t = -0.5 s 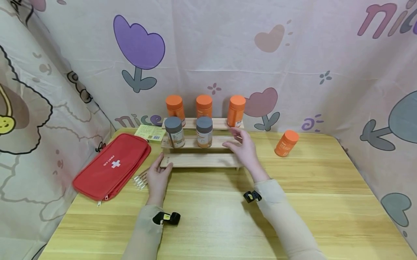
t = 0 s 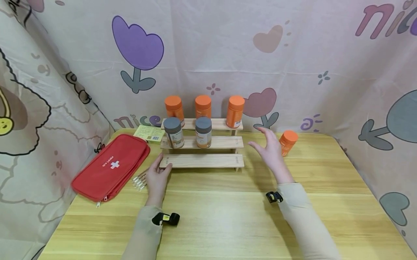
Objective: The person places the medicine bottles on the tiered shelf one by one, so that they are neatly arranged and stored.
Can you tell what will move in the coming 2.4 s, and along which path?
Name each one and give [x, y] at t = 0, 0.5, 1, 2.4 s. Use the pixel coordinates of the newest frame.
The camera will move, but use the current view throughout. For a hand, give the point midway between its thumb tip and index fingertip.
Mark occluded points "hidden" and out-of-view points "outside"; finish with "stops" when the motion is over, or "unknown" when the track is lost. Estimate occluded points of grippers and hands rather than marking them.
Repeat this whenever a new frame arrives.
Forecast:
right hand: [250, 135] [277, 134] [284, 135] unknown

